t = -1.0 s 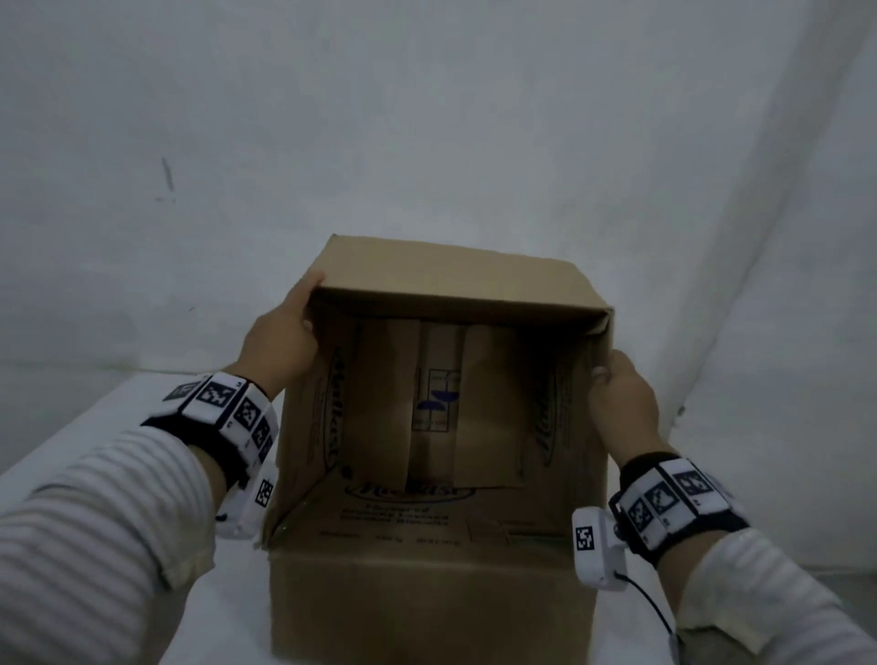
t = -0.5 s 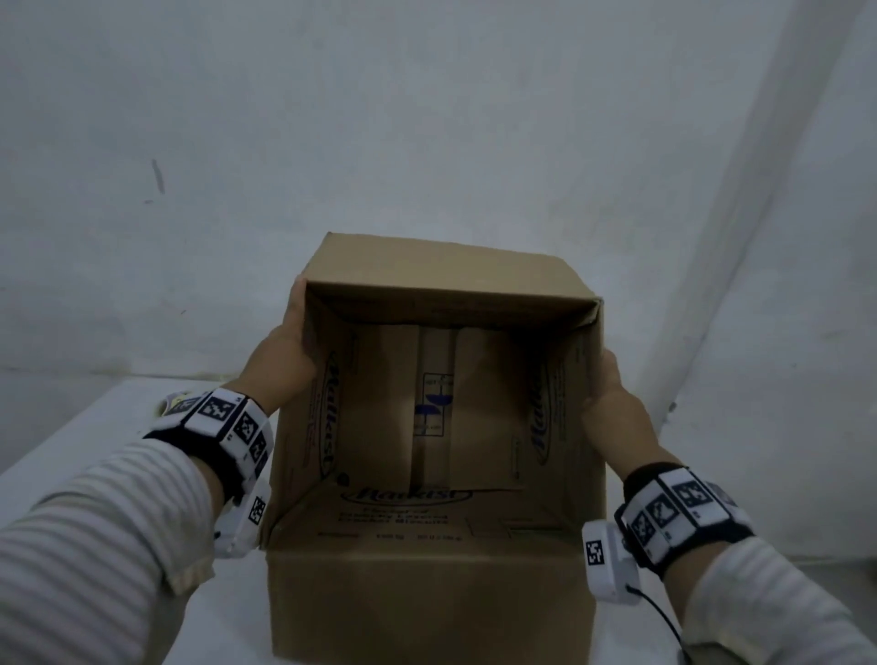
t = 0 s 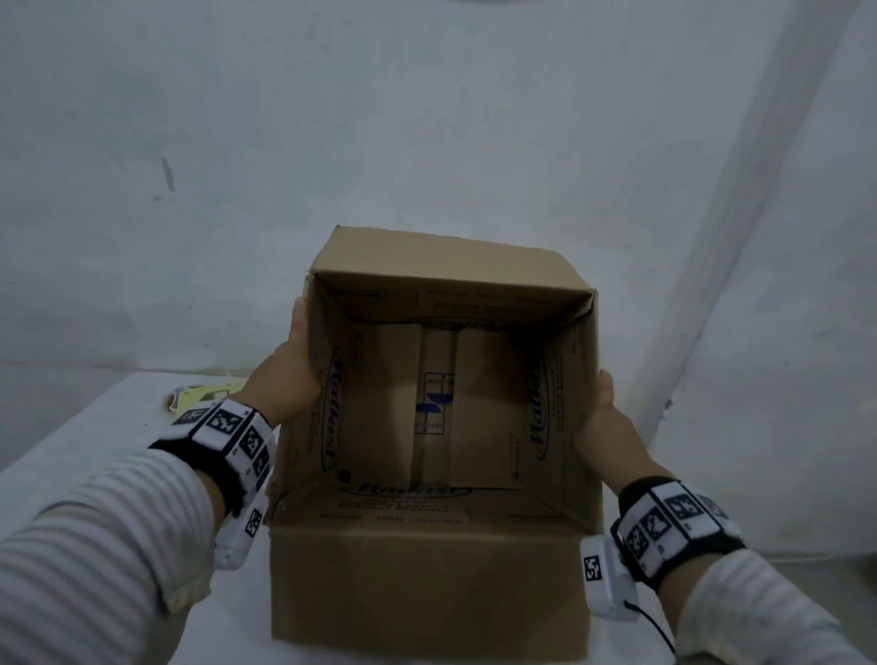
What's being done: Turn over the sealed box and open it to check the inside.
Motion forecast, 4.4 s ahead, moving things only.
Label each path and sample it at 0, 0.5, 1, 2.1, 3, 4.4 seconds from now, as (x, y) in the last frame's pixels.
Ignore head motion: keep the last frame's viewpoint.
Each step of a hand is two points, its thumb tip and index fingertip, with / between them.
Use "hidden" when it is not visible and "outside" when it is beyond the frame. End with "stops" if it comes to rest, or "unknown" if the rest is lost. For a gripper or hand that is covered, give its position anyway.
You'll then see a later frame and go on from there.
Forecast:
brown cardboard box: (437, 432) (433, 426) (423, 421) (483, 426) (508, 395) (504, 380)
left hand: (306, 373)/(294, 296) (300, 410)/(303, 369) (296, 390)/(299, 381) (380, 386)/(363, 377) (400, 368)/(387, 356) (404, 361)/(368, 341)
right hand: (587, 423)/(614, 369) (566, 436)/(564, 440) (513, 465)/(541, 440) (580, 419)/(608, 419) (589, 383)/(607, 389) (591, 363)/(618, 333)

